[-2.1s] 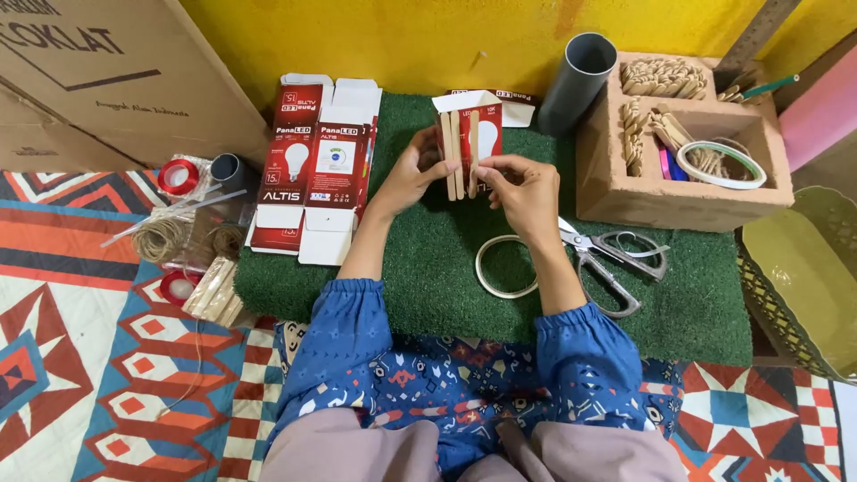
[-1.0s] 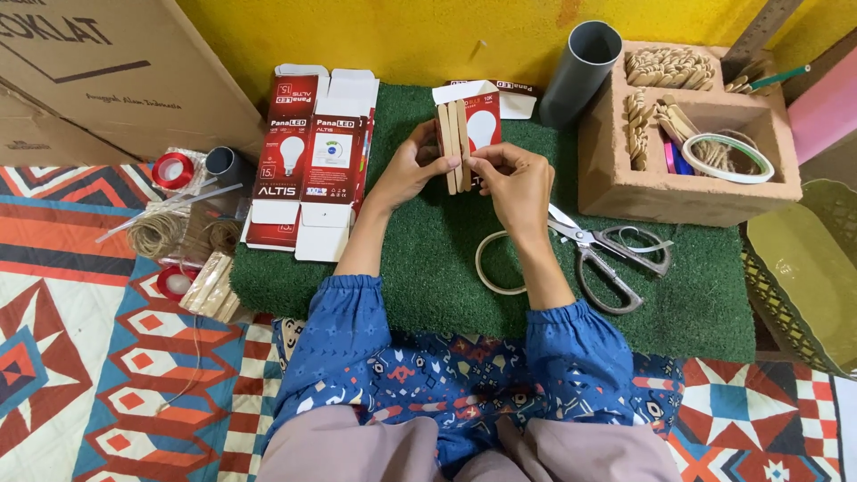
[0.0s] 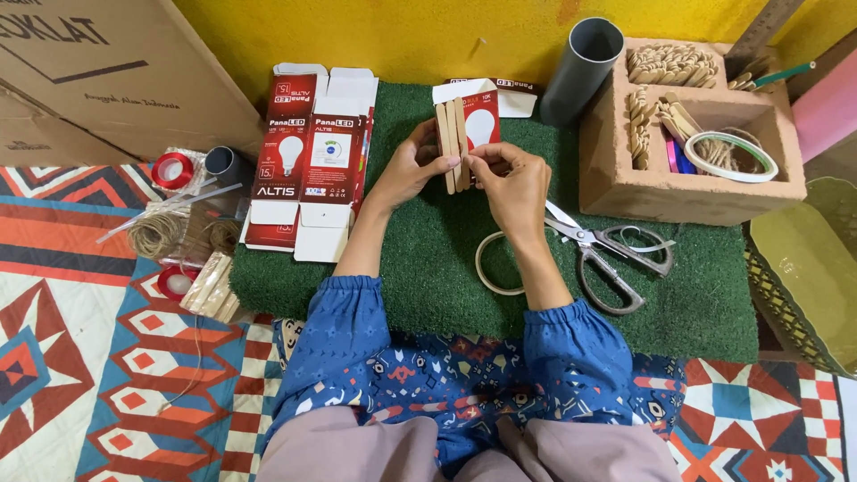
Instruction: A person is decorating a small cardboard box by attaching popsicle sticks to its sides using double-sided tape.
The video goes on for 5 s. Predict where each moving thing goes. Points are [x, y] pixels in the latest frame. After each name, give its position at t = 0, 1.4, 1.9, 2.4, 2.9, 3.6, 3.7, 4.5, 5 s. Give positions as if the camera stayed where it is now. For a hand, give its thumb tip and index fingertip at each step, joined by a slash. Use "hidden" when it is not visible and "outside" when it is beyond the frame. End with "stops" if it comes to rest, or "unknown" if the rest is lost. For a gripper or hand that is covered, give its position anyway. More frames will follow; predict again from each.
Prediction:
wooden popsicle stick: [462, 142] [464, 143] [466, 146] [468, 152] [458, 139] [463, 134] [463, 138] [468, 159] [468, 159]
left hand: [458, 163]/[445, 121] [454, 157]/[446, 113] [455, 159]/[448, 114] [456, 164]/[447, 116] [448, 148]/[437, 108] [443, 105]/[446, 100] [446, 116]/[450, 108] [450, 125]/[447, 115] [454, 125]/[450, 116]
right hand: [472, 160]/[473, 154] [478, 147]/[467, 94] [482, 154]/[473, 102] [482, 150]/[476, 112] [470, 137]/[478, 79] [482, 163]/[476, 141] [472, 157]/[473, 142] [468, 119]/[459, 108] [469, 121]/[462, 110]

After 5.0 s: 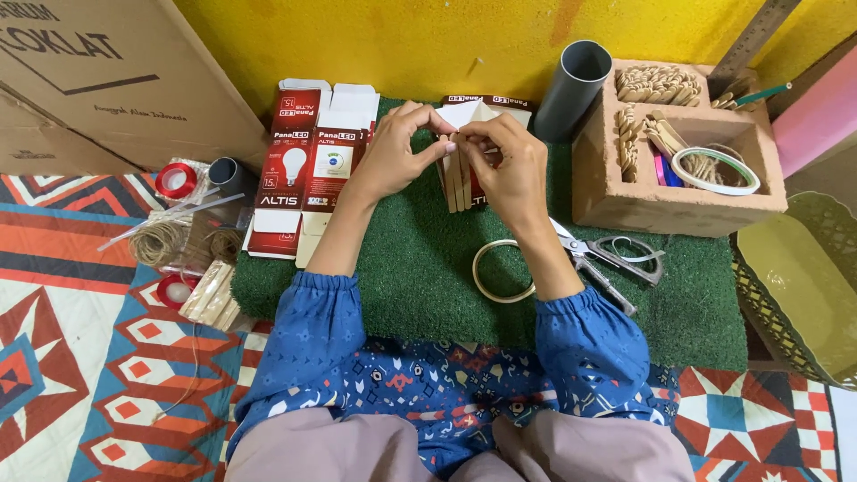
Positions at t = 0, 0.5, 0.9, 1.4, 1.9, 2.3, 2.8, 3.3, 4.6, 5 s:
small open red light-bulb box: [465, 154] [466, 149] [466, 146] [465, 145] [458, 153] [463, 154] [463, 155] [463, 162] [469, 164] [467, 174]
wooden popsicle stick: [465, 178] [459, 155] [456, 156] [458, 156] [451, 165] [456, 167] [456, 169] [456, 181] [459, 194] [457, 201]
left hand: [452, 146]/[449, 137] [445, 142]/[442, 131] [445, 142]/[438, 131] [446, 140]/[442, 128] [438, 136]/[439, 125] [444, 141]/[446, 128] [444, 143]/[448, 117] [444, 161]/[445, 152] [454, 211]/[444, 139] [453, 222]/[432, 127]
right hand: [466, 142]/[460, 132] [455, 175]/[464, 153] [444, 175]/[463, 155] [444, 173]/[465, 153] [485, 173]/[486, 148] [482, 176]/[491, 138] [482, 179]/[493, 141] [482, 189]/[494, 138] [467, 192]/[464, 179] [519, 186]/[521, 159]

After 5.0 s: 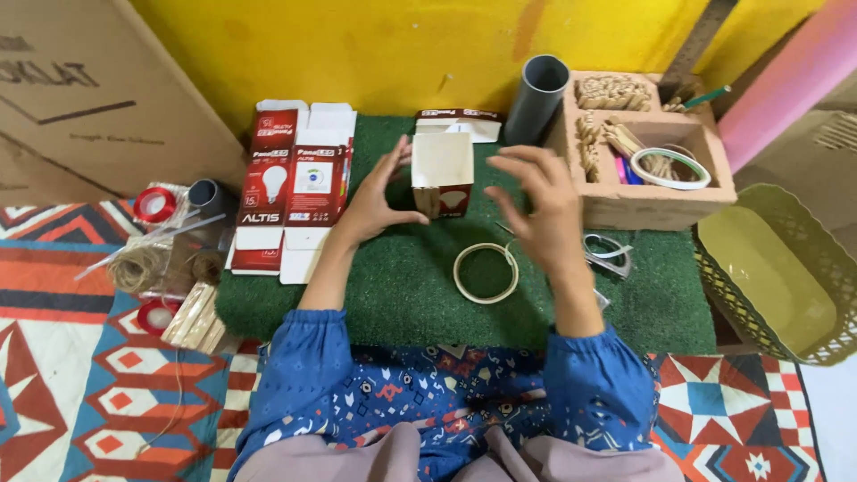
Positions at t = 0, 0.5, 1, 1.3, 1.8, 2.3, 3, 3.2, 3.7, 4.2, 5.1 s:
thin white double-sided tape roll: [486, 273] [486, 273] [486, 273] [486, 276] [476, 275] [445, 287] [441, 287] [434, 282] [430, 276] [436, 264] [449, 274]
metal scissors: [592, 262] [592, 262] [592, 262] [592, 262] [592, 262] [592, 262] [566, 264] [560, 260] [555, 257] [536, 287] [504, 292]
left hand: [432, 224]/[407, 135] [451, 236]/[440, 225] [483, 268]/[483, 256] [488, 306]/[483, 300] [490, 298]/[498, 287] [468, 283]/[467, 284] [452, 269]/[447, 272] [443, 263]/[438, 266] [442, 255]/[436, 258] [446, 241]/[445, 244] [451, 246]/[450, 252]
right hand: [489, 186]/[489, 160] [602, 183]/[613, 181] [534, 264]/[521, 254] [516, 299]/[515, 292] [510, 303]/[504, 301] [513, 280]/[511, 274] [565, 263]/[561, 243] [564, 291]/[580, 261] [563, 280]/[575, 261] [530, 317]/[533, 270] [501, 312]/[498, 279]

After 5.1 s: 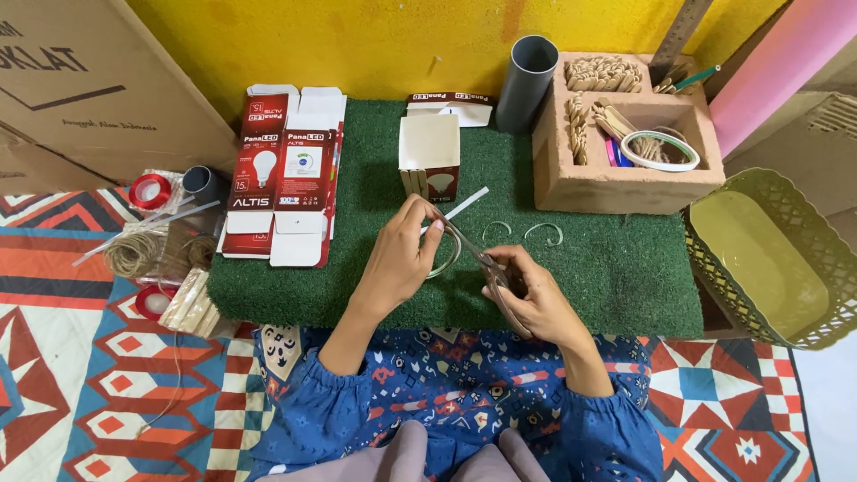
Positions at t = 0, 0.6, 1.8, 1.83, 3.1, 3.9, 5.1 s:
thin white double-sided tape roll: [435, 250] [429, 239] [409, 245] [408, 244] [398, 241] stops
metal scissors: [491, 268] [495, 263] [531, 236] stops
short strip of white tape: [466, 204] hidden [451, 215] [451, 215] hidden hidden hidden
small curled scrap of tape backing: [497, 229] [497, 229] hidden hidden [518, 196] [518, 172] [518, 172]
left hand: [436, 222]/[436, 228] [442, 222]/[437, 228] [430, 264]/[445, 249] [430, 264]/[444, 249] [508, 194]/[508, 192] [514, 230]/[521, 220] [553, 145]/[557, 130]
right hand: [488, 288]/[485, 255] [495, 284]/[488, 252] [488, 229]/[486, 220] [477, 226]/[477, 218] [571, 238]/[571, 234] [573, 233]/[574, 230] [619, 135]/[618, 136]

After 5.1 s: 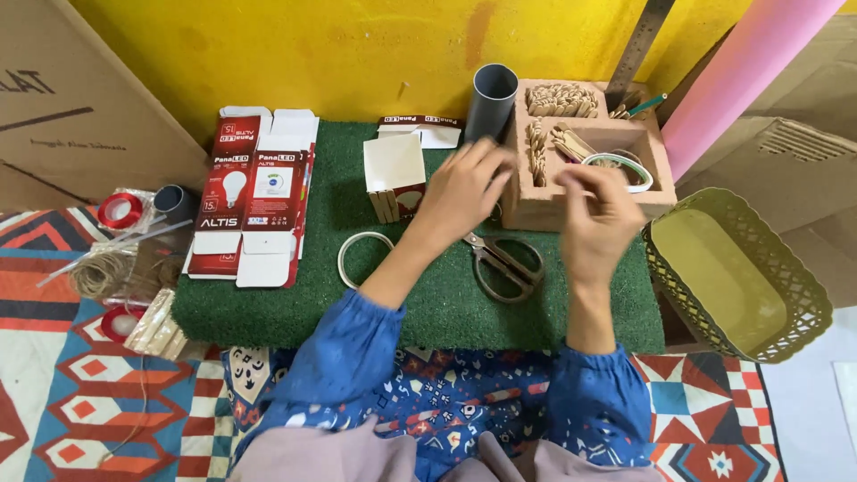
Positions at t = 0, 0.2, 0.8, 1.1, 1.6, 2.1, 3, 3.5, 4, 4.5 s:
short strip of white tape: hidden hidden hidden hidden hidden [439, 286] [428, 275] stops
wooden popsicle stick: hidden hidden hidden [503, 201] [432, 274] stops
left hand: [506, 177]/[509, 163] [549, 149]/[553, 130] [549, 129]/[558, 123] [475, 170]/[483, 176] [425, 262]/[428, 247] [414, 255]/[422, 255] [420, 263]/[426, 260] stops
right hand: [561, 169]/[559, 171] [600, 176]/[599, 168] [612, 186]/[643, 156] [543, 217]/[546, 210] [434, 290]/[442, 274] [440, 287]/[440, 284] [434, 285]/[434, 287] [429, 277]/[434, 288] [428, 281]/[436, 287] [431, 284]/[450, 290]

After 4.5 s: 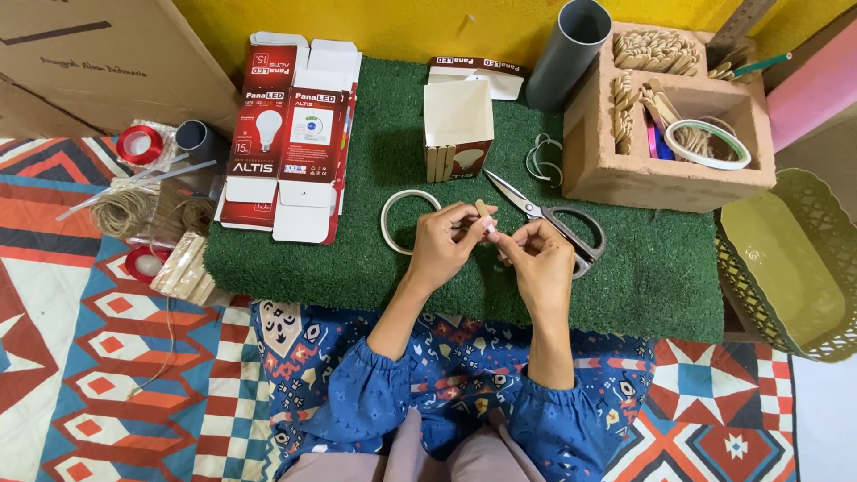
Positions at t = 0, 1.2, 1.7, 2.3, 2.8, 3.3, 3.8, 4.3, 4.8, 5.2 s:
short strip of white tape: [493, 232] [489, 231] [492, 223] [491, 221] [471, 211] stops
wooden popsicle stick: [491, 226] [486, 225] [491, 219] [487, 219] [469, 210] stops
left hand: [488, 216]/[490, 218] [480, 212]/[485, 214] [478, 209]/[485, 203] [465, 206]/[465, 212] stops
right hand: [491, 237]/[511, 245] [498, 251]/[504, 244] [503, 247]/[503, 243] [512, 232]/[512, 235] [478, 213]/[474, 209] [480, 211]/[476, 209] [481, 210]/[476, 208] [482, 209]/[480, 208] [486, 213]/[489, 216] [478, 208]/[481, 210]

